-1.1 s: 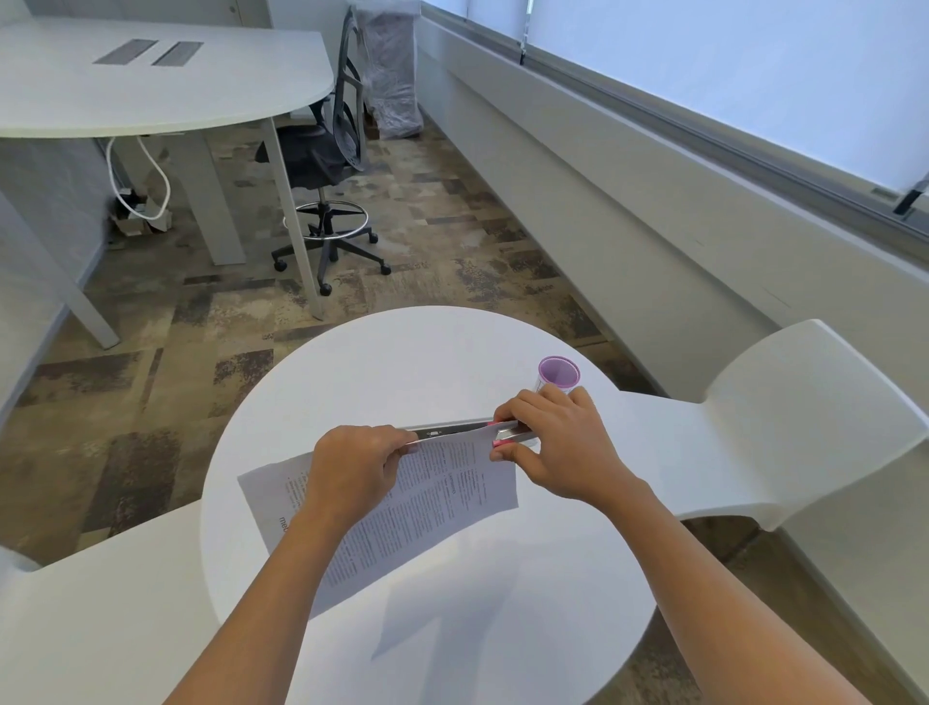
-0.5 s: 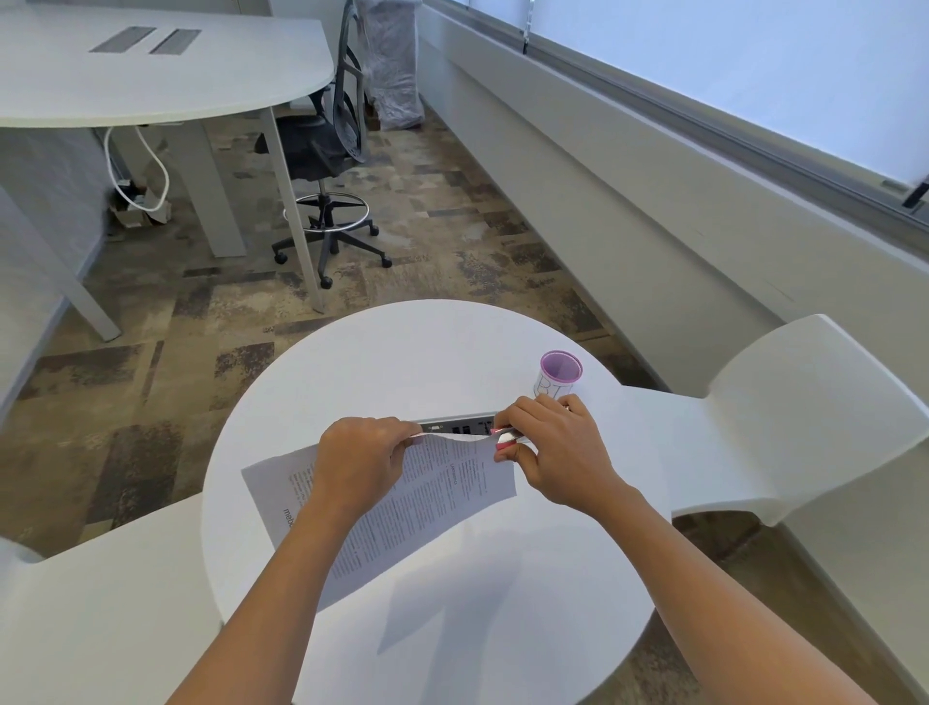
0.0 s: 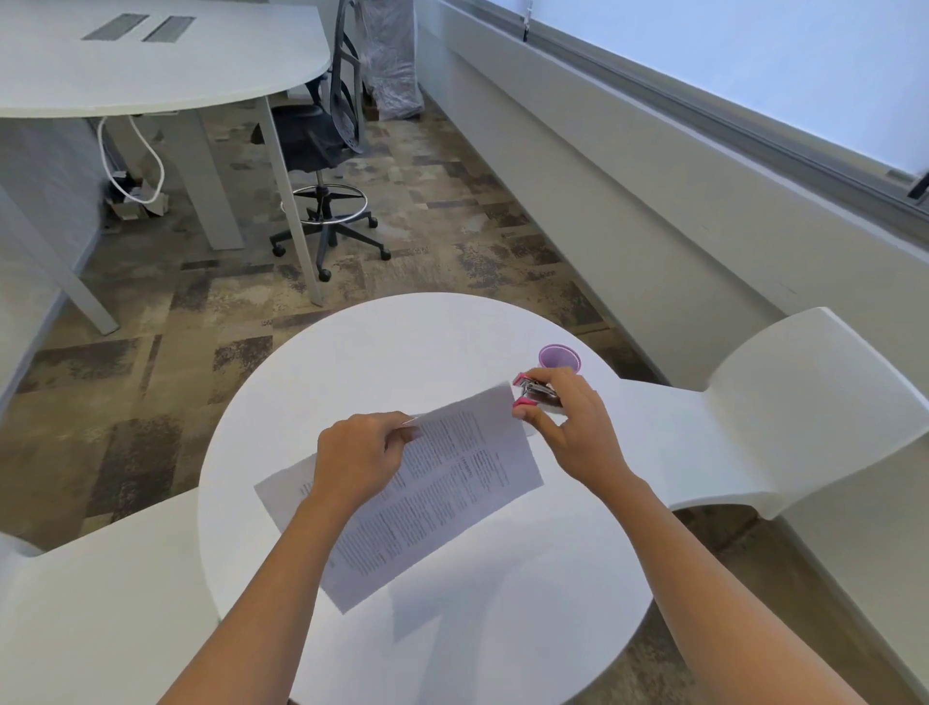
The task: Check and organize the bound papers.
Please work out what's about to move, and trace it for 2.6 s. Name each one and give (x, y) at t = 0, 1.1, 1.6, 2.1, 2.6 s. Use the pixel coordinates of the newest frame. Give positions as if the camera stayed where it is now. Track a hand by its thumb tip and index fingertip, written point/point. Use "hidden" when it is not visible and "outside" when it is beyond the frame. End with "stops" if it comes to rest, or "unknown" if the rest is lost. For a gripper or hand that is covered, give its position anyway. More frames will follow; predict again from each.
printed paper sheets: (404, 491) (453, 496) (443, 536) stops
small pink stapler: (537, 394) (554, 430) (533, 493) (532, 517) (531, 518)
left hand: (404, 427)/(416, 424) (417, 455)/(413, 477) (408, 513)/(407, 513) (441, 567)/(439, 529) (443, 571)/(440, 525)
right hand: (517, 401)/(522, 380) (545, 437)/(549, 417) (528, 504)/(529, 487) (525, 522)/(533, 514) (523, 529)/(540, 520)

